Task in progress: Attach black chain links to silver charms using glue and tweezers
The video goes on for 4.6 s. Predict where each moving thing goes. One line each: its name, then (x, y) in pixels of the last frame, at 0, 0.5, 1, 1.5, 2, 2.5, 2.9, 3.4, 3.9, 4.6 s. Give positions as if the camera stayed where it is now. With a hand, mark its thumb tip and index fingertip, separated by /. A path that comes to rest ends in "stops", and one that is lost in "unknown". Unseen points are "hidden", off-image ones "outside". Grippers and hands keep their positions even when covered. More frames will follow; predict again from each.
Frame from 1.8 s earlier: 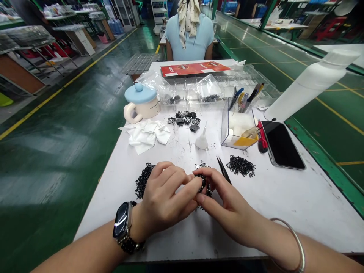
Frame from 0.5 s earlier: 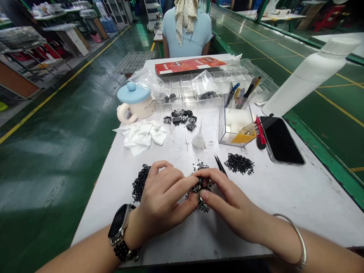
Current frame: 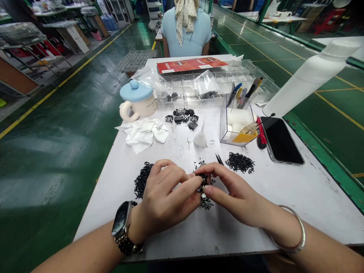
small white glue bottle: (200, 137) (200, 137) (200, 137) (200, 137) (200, 137) (200, 137) (200, 139) (223, 134) (251, 148) (242, 153)
left hand: (194, 184)/(201, 182) (197, 185)/(203, 181) (197, 187)/(203, 184) (197, 184)/(204, 180) (203, 190)/(205, 182) (203, 188)/(199, 181) (201, 188)/(196, 179) (200, 185)/(194, 178) stops
right hand: (202, 190)/(196, 177) (199, 189)/(194, 172) (202, 190)/(195, 174) (208, 184)/(199, 174) (206, 182)/(214, 192) (204, 169)/(204, 169) (197, 146)/(203, 136) (219, 129)/(227, 136) (246, 142)/(257, 147) (235, 150)/(247, 156)

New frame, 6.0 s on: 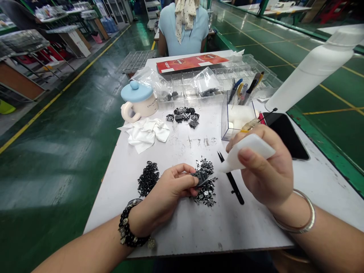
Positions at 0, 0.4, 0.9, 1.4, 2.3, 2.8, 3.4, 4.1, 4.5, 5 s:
small white glue bottle: (246, 153) (205, 133) (198, 136) stops
thin black applicator stick: (260, 119) (260, 119) (260, 118) (302, 108) (224, 160) (258, 135) (261, 113) (251, 114) stops
left hand: (201, 181)/(195, 175) (200, 180)/(195, 175) (201, 177)/(194, 172) (200, 179)/(195, 173) (201, 180)/(196, 174) (201, 180)/(195, 174) (201, 180)/(195, 174) (201, 189)/(199, 180) stops
right hand: (242, 147)/(251, 153) (203, 138)/(213, 133) (269, 116)/(274, 103) (309, 108)/(355, 84) (234, 150)/(249, 138) (275, 122)/(299, 108) (250, 137)/(243, 123) (208, 189)/(203, 176) stops

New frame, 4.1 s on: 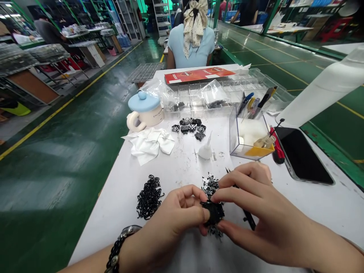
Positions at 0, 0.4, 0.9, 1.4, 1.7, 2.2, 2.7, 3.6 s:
left hand: (212, 218)/(208, 205) (214, 216)/(207, 204) (213, 216)/(208, 204) (213, 216)/(206, 205) (213, 215)/(207, 204) (213, 214)/(208, 205) (212, 215)/(208, 203) (213, 211)/(208, 200)

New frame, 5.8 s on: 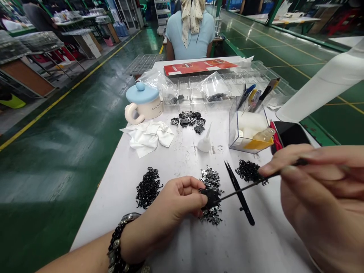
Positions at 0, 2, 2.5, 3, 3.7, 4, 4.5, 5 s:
black and silver charm: (210, 198) (210, 197) (211, 201) (217, 206) (215, 204) (218, 205) (220, 207) (220, 212)
thin black applicator stick: (259, 182) hidden (272, 130) stops
left hand: (210, 200)/(206, 191) (210, 199)/(205, 191) (204, 207)/(215, 197) (202, 206)/(220, 203) (208, 215)/(213, 197) (208, 217)/(214, 203) (210, 218)/(216, 209) (206, 220)/(218, 212)

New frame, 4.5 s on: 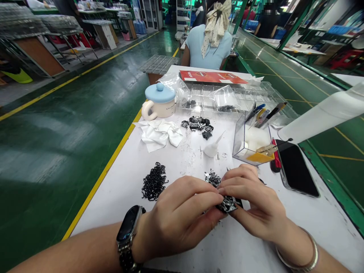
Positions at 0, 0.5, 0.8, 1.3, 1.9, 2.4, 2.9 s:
black and silver charm: (227, 203) (227, 207) (225, 204) (218, 197) (216, 195) (219, 195) (219, 194)
left hand: (220, 210)/(227, 203) (216, 212)/(229, 205) (214, 209)/(226, 204) (211, 200)/(217, 197) (211, 198)/(216, 194) (209, 199)/(215, 197) (210, 202)/(215, 203)
right hand: (229, 198)/(222, 196) (225, 201)/(219, 200) (222, 199)/(216, 198) (230, 208)/(223, 194) (223, 198)/(221, 191) stops

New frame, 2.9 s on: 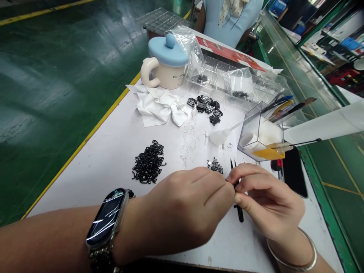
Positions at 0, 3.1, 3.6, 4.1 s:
left hand: (225, 198)/(227, 198) (223, 228)/(237, 218) (257, 235)/(228, 174) (230, 221)/(234, 219)
right hand: (232, 195)/(239, 196) outside/(107, 259) outside/(79, 236) unknown

